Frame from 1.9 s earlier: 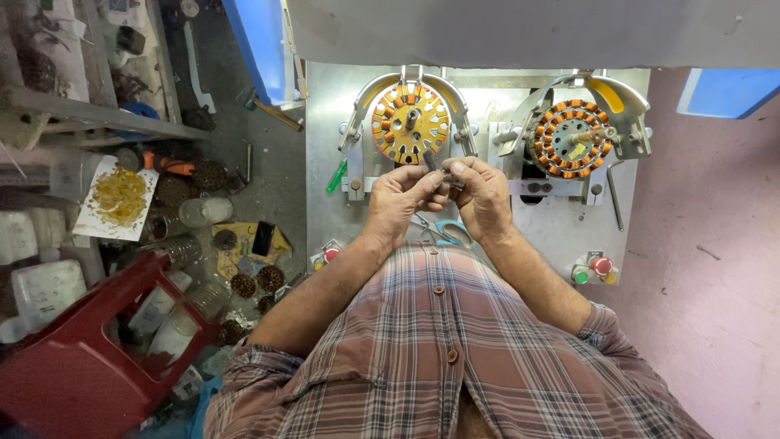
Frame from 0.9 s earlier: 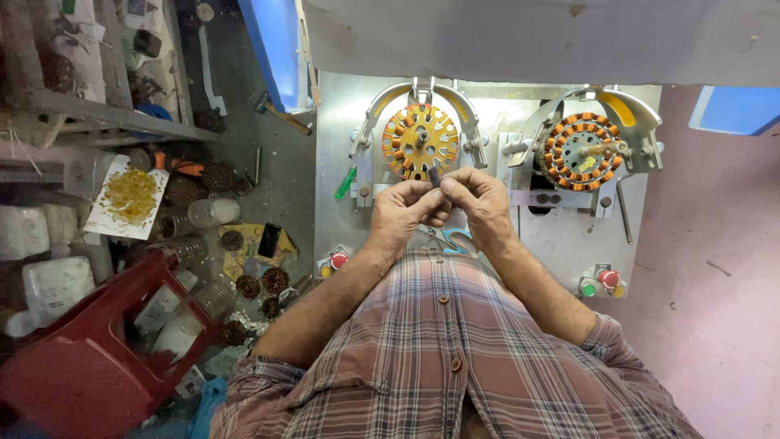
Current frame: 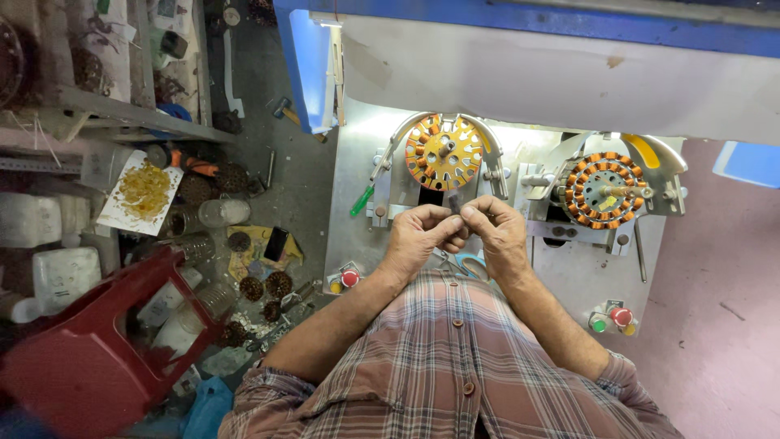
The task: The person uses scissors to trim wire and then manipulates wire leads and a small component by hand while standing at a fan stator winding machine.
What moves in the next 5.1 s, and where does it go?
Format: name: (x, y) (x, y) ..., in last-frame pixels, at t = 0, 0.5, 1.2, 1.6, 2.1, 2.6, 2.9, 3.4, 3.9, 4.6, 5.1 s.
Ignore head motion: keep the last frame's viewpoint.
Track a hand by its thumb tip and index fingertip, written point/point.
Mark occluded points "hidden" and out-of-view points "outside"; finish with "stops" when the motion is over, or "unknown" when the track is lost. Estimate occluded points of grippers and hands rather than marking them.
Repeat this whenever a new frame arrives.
right hand: (468, 211)/(466, 212) (468, 212)/(466, 212) (468, 212)/(467, 212) (472, 212)/(471, 214) (485, 217)/(478, 215) (483, 216)/(477, 216) (483, 215)/(478, 215) (479, 214)/(475, 215) (480, 214)/(475, 212) (485, 213)/(481, 209) (485, 210)/(483, 212)

